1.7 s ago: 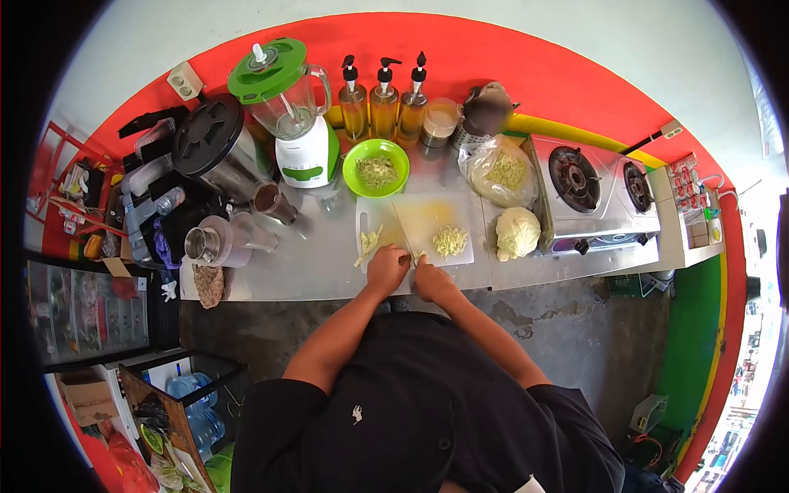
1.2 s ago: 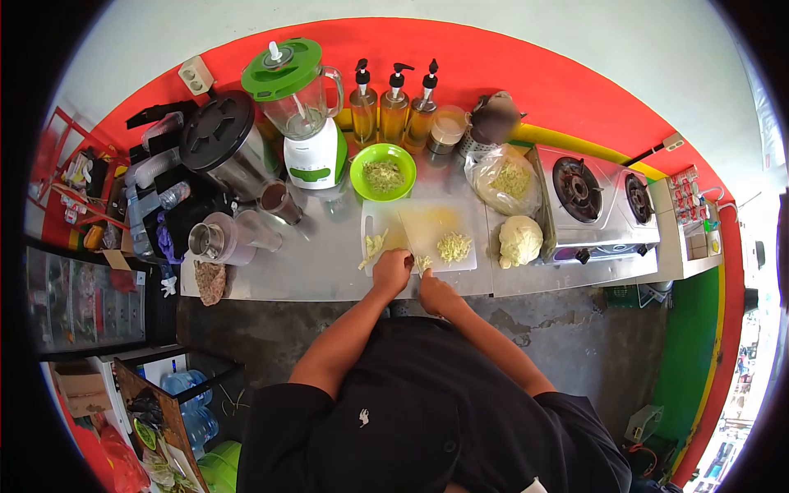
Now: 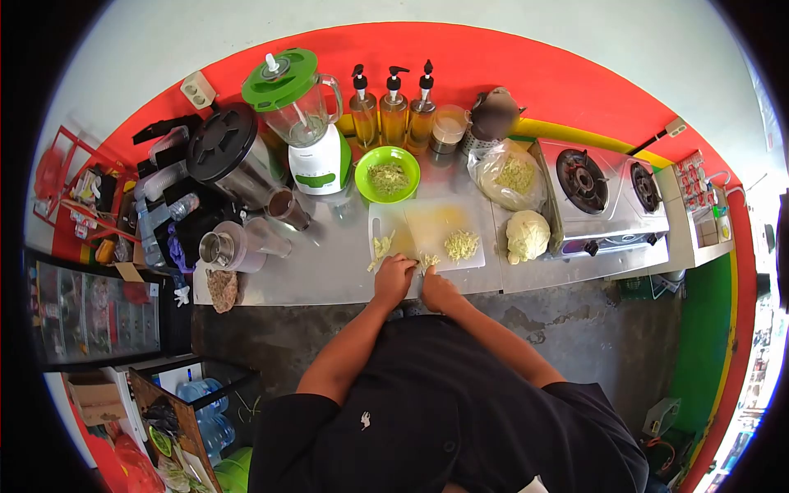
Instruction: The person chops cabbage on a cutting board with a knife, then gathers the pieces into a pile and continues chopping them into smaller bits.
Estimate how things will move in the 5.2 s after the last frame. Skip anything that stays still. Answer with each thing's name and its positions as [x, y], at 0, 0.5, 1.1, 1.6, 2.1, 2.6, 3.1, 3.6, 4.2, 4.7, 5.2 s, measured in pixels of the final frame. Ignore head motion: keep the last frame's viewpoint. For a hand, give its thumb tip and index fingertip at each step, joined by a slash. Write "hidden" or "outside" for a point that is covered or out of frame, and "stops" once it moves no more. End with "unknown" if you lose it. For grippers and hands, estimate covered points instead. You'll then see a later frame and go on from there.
kitchen knife: [415, 249] [417, 250] [415, 254] [415, 253] [415, 251] [415, 253] [413, 254] [412, 253] [411, 257] [420, 255] [452, 241]
small heap of chopped cabbage: [429, 260] [429, 260] [429, 260] [429, 260] [429, 260] [429, 260] [429, 260] [429, 260] [429, 260] [429, 260] [462, 247]
right hand: [428, 288]/[435, 272] [427, 286]/[434, 266] [430, 291]/[434, 273] [430, 291]/[435, 268] [430, 289]/[434, 262] [428, 296]/[432, 275] [429, 298]/[432, 275] [427, 292]/[429, 273] [424, 297]/[429, 279] [437, 294]/[442, 281] [452, 281]/[464, 271]

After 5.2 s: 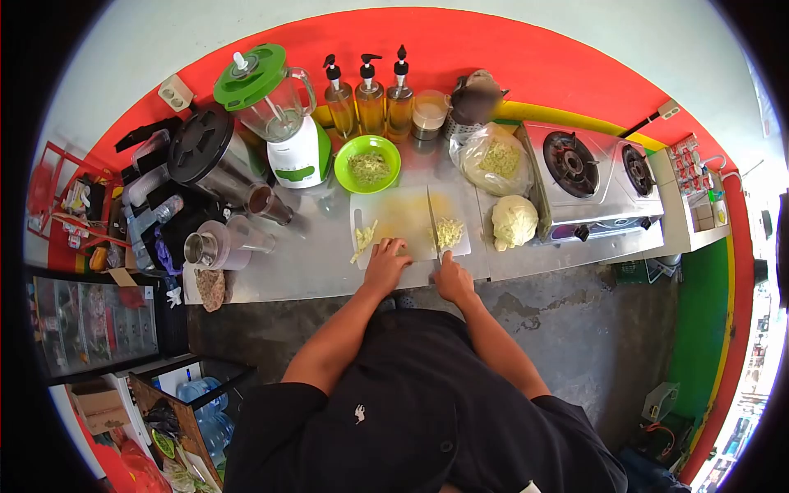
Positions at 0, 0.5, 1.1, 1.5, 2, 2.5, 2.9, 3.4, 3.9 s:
kitchen knife: [435, 229] [444, 235] [435, 239] [417, 246] [411, 236] [429, 234] [425, 234] [426, 234] [401, 239]
left hand: [407, 263]/[410, 258] [417, 262]/[420, 260] [416, 245]/[419, 238] [393, 251]/[392, 242] [391, 258]/[395, 248] [394, 255]/[400, 246] [391, 261]/[402, 250] [391, 260]/[400, 248] [392, 258]/[395, 248]
right hand: [437, 270]/[448, 260] [446, 275]/[457, 261] [443, 275]/[450, 263] [433, 280]/[438, 266] [420, 276]/[430, 263] [429, 276]/[441, 264] [428, 274]/[438, 264] [424, 273]/[437, 264] [404, 281]/[416, 272]

